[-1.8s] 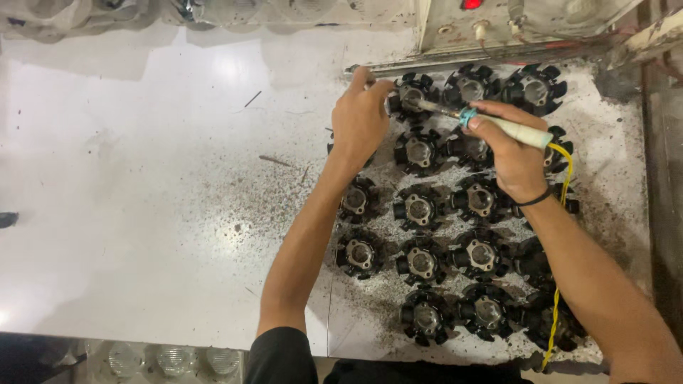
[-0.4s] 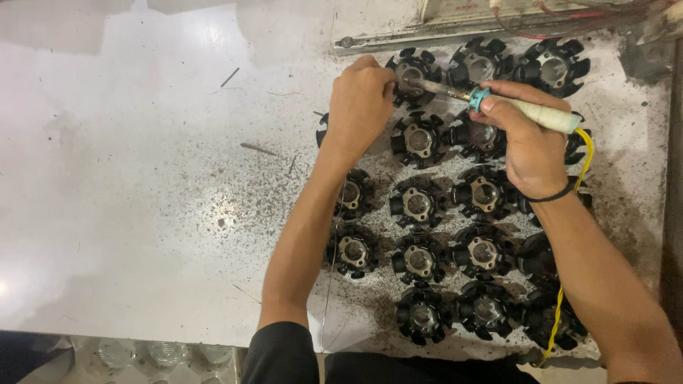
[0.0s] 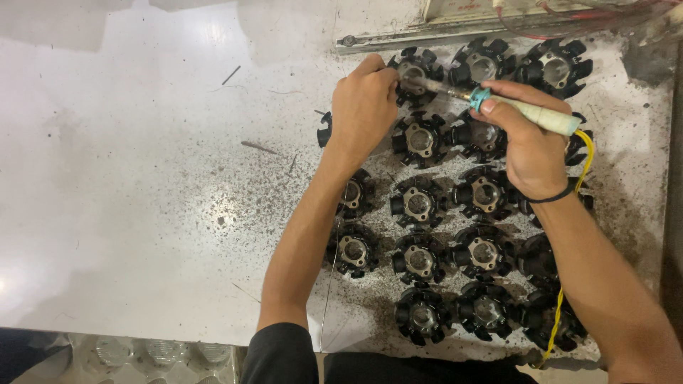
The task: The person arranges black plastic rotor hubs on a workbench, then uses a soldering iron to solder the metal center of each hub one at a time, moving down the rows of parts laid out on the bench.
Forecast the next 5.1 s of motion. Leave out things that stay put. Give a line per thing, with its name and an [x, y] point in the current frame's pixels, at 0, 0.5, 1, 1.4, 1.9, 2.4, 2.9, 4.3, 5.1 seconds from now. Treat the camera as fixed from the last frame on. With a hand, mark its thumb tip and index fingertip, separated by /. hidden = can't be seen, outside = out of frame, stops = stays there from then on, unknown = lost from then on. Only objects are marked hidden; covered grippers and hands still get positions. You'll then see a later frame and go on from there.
soldering iron with white handle: [494, 102] [527, 102] [500, 193] [498, 193] [496, 191] [498, 191] [540, 267] [489, 294] [487, 290]
thin solder wire: [332, 267] [335, 263] [330, 304] [332, 317] [324, 317] [327, 322] [323, 342] [313, 367] [311, 368]
left hand: [391, 84]/[394, 81] [390, 85]/[390, 81] [395, 162]/[401, 155] [396, 165]/[403, 158] [396, 158]/[403, 154] [395, 160]/[399, 155] [380, 207]/[385, 199] [389, 247]/[394, 240] [388, 245]/[392, 240]
right hand: [488, 105]/[487, 85] [527, 104]/[523, 87] [495, 198]/[495, 176] [493, 196]/[492, 175] [496, 195]/[493, 173] [495, 196]/[495, 173] [529, 266]/[530, 245] [485, 295]/[489, 272] [483, 293]/[485, 272]

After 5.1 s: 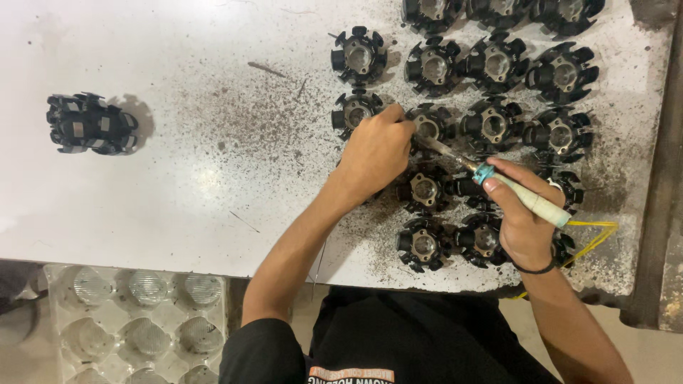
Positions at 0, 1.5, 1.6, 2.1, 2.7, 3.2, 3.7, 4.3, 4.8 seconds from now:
soldering iron with white handle: [495, 180] [494, 258] [494, 259] [496, 250] [498, 252] [494, 255] [512, 323] [490, 327] [492, 319]
thin solder wire: [321, 257] [413, 208] [413, 209] [413, 203] [412, 205] [413, 204] [410, 261] stops
left hand: [404, 139]/[408, 136] [401, 214]/[408, 205] [403, 216]/[409, 206] [403, 211]/[406, 204] [402, 215]/[407, 208] [401, 212]/[406, 202] [396, 269]/[405, 258] [400, 274]/[408, 262] [396, 275]/[410, 261]
right hand: [491, 184]/[495, 163] [490, 261]/[492, 240] [490, 261]/[492, 240] [494, 253]/[494, 232] [494, 256]/[497, 236] [491, 258]/[493, 238] [512, 325]/[512, 298] [489, 330]/[487, 304] [493, 322]/[485, 297]

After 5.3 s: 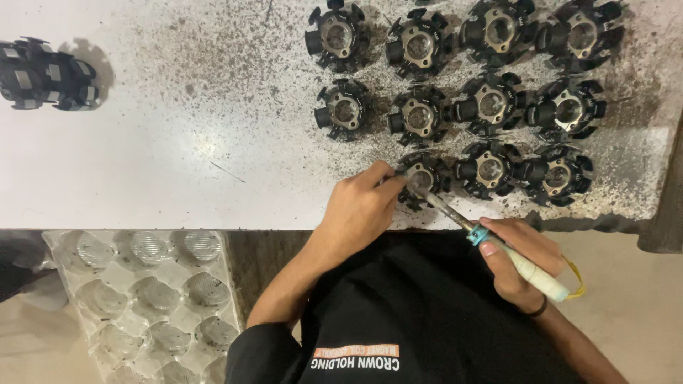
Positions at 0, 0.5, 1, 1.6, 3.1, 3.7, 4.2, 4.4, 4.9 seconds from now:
soldering iron with white handle: [490, 243] [496, 240] [599, 224] [564, 244] [570, 244] [605, 184] [587, 164] [595, 152] [599, 154]
thin solder wire: [408, 181] [409, 182] [413, 205] [483, 177] [488, 173] [548, 106] [493, 107] stops
left hand: [395, 195]/[404, 182] [396, 192]/[403, 183] [396, 209]/[412, 197] [467, 189]/[479, 175] [468, 186]/[483, 171] [499, 136]/[534, 109] [474, 119]/[484, 109] [478, 114]/[486, 108] [481, 115]/[490, 108]
right hand: [490, 242]/[489, 217] [490, 242]/[488, 217] [636, 245]/[590, 213] [565, 246]/[556, 224] [569, 246]/[561, 224] [609, 183]/[605, 163] [585, 163]/[576, 145] [594, 152]/[581, 138] [595, 154]/[587, 139]

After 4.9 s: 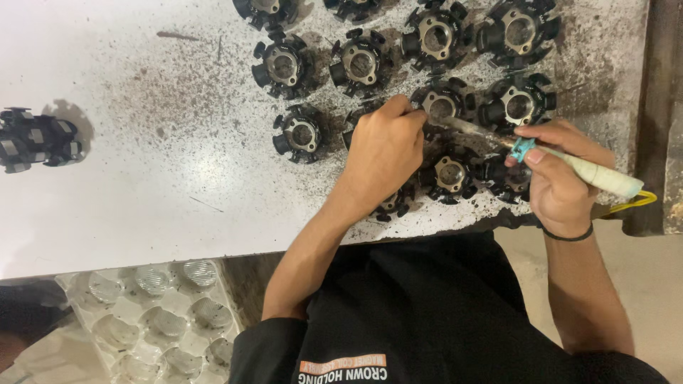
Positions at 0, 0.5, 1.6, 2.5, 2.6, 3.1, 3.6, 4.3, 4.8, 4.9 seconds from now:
soldering iron with white handle: [536, 154] [534, 154] [564, 149] [539, 64] [539, 64] [536, 58] [541, 55] [541, 54] [561, 59] [568, 41]
thin solder wire: [428, 115] [428, 116] [426, 117] [333, 211] [335, 211] [336, 202] [335, 205] [337, 207] [249, 260] [236, 268]
left hand: [416, 129]/[424, 121] [416, 129]/[423, 116] [419, 128]/[421, 120] [409, 40]/[422, 31] [411, 35]/[421, 30] [413, 26]/[424, 21] [412, 29]/[419, 27] [412, 25]/[417, 18] [43, 320]/[35, 301] [74, 307]/[66, 292]
right hand: [532, 154]/[523, 139] [533, 153]/[521, 138] [565, 144]/[552, 130] [534, 60]/[524, 49] [534, 58]/[522, 48] [532, 53]/[520, 44] [536, 52]/[524, 41] [540, 54]/[527, 40] [562, 53]/[551, 34] [563, 27]/[558, 5]

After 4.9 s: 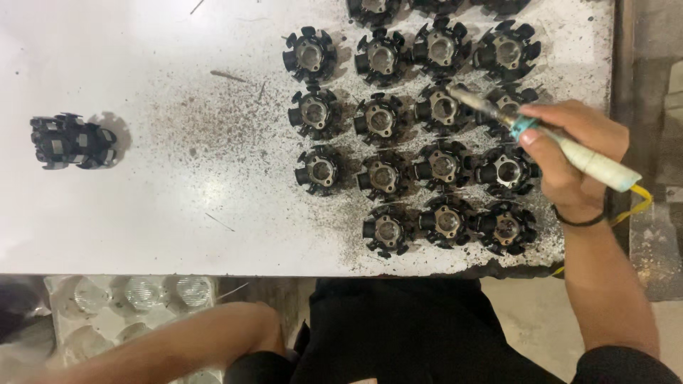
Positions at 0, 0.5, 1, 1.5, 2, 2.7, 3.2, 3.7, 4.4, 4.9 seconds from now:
soldering iron with white handle: [537, 134] [518, 54] [519, 55] [514, 59] [512, 60] [515, 59] [514, 61] outside outside outside
thin solder wire: [233, 290] [254, 238] [426, 30] [428, 35] [428, 35] [429, 33] [430, 35] [379, 103] [311, 192] [310, 193]
left hand: [74, 308]/[69, 292] outside [412, 38]/[420, 33] [413, 37]/[421, 34] [420, 30]/[422, 32] stops
right hand: [533, 125]/[530, 108] [517, 49]/[510, 36] [517, 51]/[508, 45] [509, 54]/[501, 47] [506, 56]/[501, 45] [511, 55]/[505, 44] [513, 56]/[505, 46] outside outside outside

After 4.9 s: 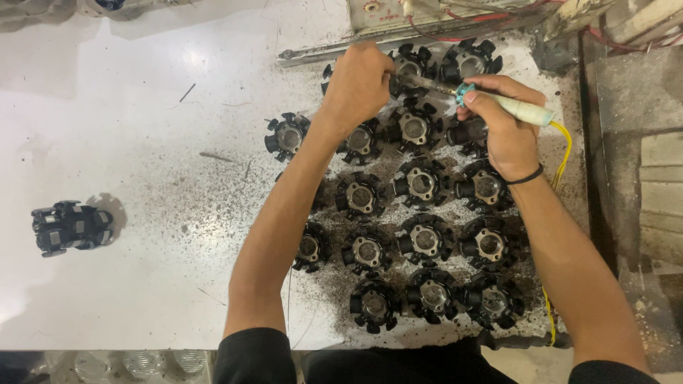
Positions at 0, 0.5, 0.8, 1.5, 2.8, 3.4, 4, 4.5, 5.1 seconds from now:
soldering iron with white handle: [478, 98] [479, 99] [478, 99] [529, 93] [528, 127] [527, 125] [531, 124] [528, 126] [581, 180]
thin solder wire: [289, 293] [292, 292] [295, 292] [293, 308] [452, 76] [316, 284] [453, 75] [329, 261] [313, 322]
left hand: [384, 73]/[392, 70] [387, 74]/[393, 72] [388, 75]/[393, 74] [398, 62]/[397, 61] [443, 71]/[454, 68] [444, 66]/[452, 64] [447, 68]/[454, 65] [447, 69]/[452, 68] [449, 128]/[446, 122]
right hand: [472, 96]/[467, 83] [472, 97]/[468, 84] [473, 96]/[469, 83] [519, 93]/[518, 76] [524, 119]/[524, 106] [524, 117]/[523, 104] [526, 120]/[526, 106] [525, 120]/[525, 104] [582, 175]/[583, 155]

